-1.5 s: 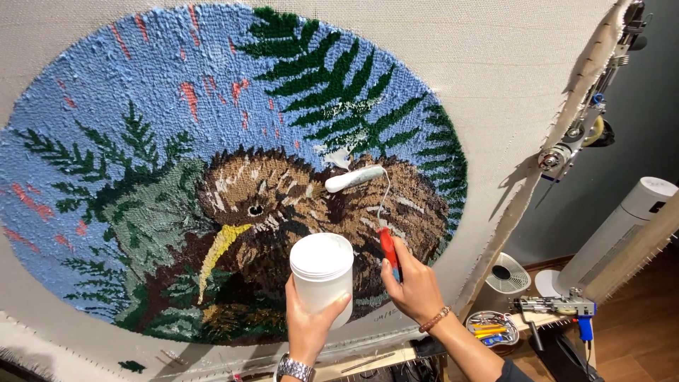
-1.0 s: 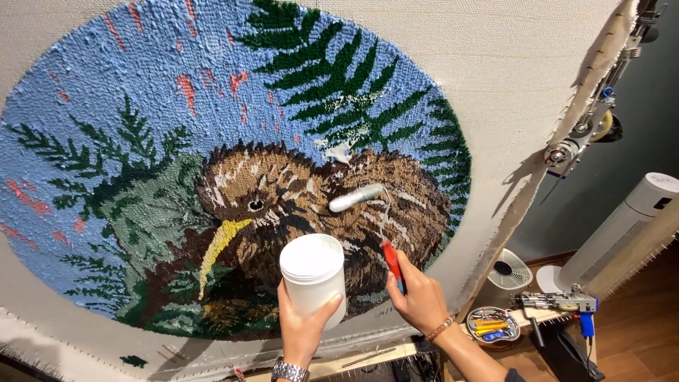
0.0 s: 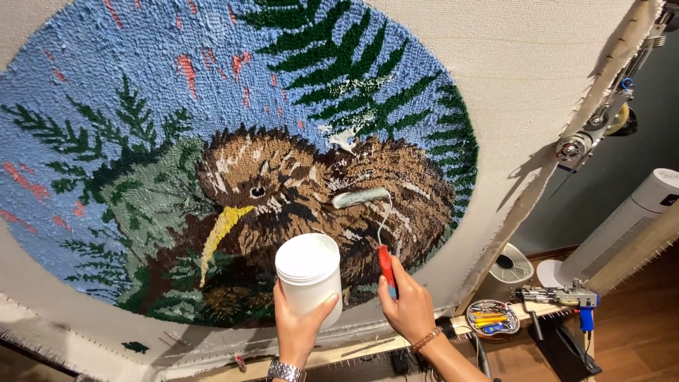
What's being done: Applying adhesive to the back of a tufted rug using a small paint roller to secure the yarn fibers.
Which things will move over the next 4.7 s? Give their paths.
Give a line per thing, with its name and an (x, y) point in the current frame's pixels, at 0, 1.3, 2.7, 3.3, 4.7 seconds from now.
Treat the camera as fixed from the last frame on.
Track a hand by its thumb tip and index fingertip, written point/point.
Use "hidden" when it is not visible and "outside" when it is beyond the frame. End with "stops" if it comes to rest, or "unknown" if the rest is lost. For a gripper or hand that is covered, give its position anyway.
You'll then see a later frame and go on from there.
white plastic adhesive jar: (309, 278) (289, 292) (300, 309) (291, 321) (272, 327)
small red-handled paint roller: (380, 236) (378, 272) (428, 239) (412, 232) (393, 226)
left hand: (335, 298)/(291, 270) (315, 310)/(269, 287) (328, 327)/(279, 300) (325, 343)/(262, 318) (311, 351)/(249, 329)
right hand: (381, 280)/(385, 258) (381, 314)/(383, 293) (454, 271)/(449, 244) (435, 263)/(427, 238) (401, 254)/(402, 266)

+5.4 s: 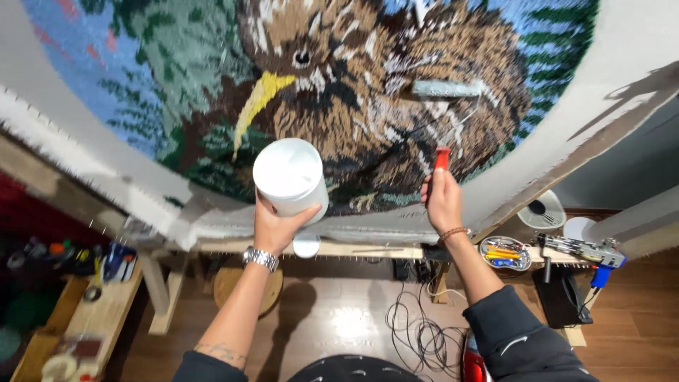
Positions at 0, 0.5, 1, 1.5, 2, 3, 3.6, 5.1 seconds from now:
white plastic adhesive jar: (291, 180) (307, 180) (310, 182) (306, 188) (299, 191) (313, 187) (317, 185) (336, 172)
small red-handled paint roller: (448, 138) (422, 185) (439, 169) (406, 149) (434, 174) (428, 135) (421, 89) (438, 155)
left hand: (320, 213)/(273, 179) (327, 214)/(287, 171) (326, 212)/(293, 171) (324, 215)/(288, 180) (318, 218)/(282, 182) (330, 214)/(298, 178) (334, 211)/(304, 175) (351, 202)/(320, 158)
right hand: (439, 170)/(424, 182) (416, 208)/(402, 221) (428, 196)/(416, 207) (420, 170)/(422, 176) (443, 203)/(442, 207) (421, 166)/(412, 170) (439, 126)/(439, 130) (432, 182)/(422, 193)

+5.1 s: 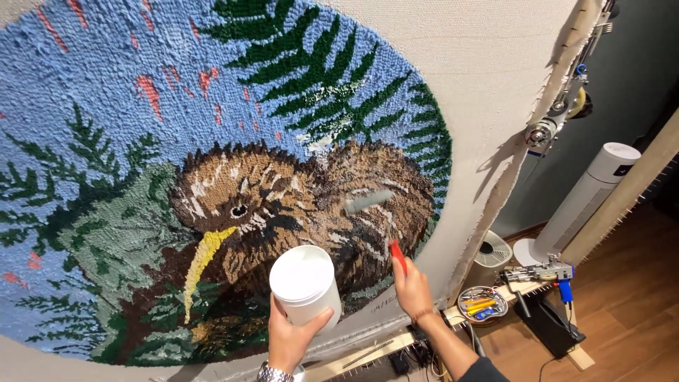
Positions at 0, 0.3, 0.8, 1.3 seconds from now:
small red-handled paint roller: (389, 235) (377, 173) (380, 168) (406, 149)
left hand: (330, 312)/(285, 277) (327, 311)/(282, 279) (325, 311)/(280, 284) (319, 308)/(271, 281)
right hand: (394, 260)/(390, 273) (382, 204)/(378, 215) (390, 198)/(388, 204) (433, 176)/(453, 178)

